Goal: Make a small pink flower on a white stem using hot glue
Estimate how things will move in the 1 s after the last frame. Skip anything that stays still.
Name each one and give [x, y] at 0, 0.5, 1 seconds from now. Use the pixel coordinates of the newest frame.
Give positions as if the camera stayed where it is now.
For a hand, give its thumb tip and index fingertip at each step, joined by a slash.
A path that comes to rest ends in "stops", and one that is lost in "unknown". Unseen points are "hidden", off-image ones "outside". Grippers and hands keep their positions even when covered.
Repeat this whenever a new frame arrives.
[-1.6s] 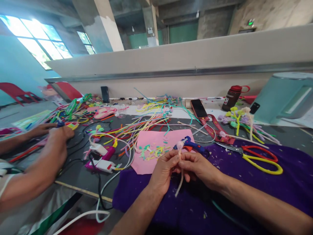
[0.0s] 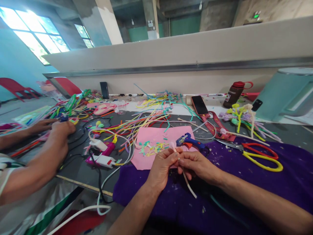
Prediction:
pink pipe-cleaner flower with white stem: [174, 147] [173, 146] [180, 150]
left hand: [179, 153]/[183, 153] [179, 152]/[181, 155] [184, 157]/[184, 166]
right hand: [179, 161]/[178, 169] [182, 155]/[183, 162] [184, 152]/[180, 159]

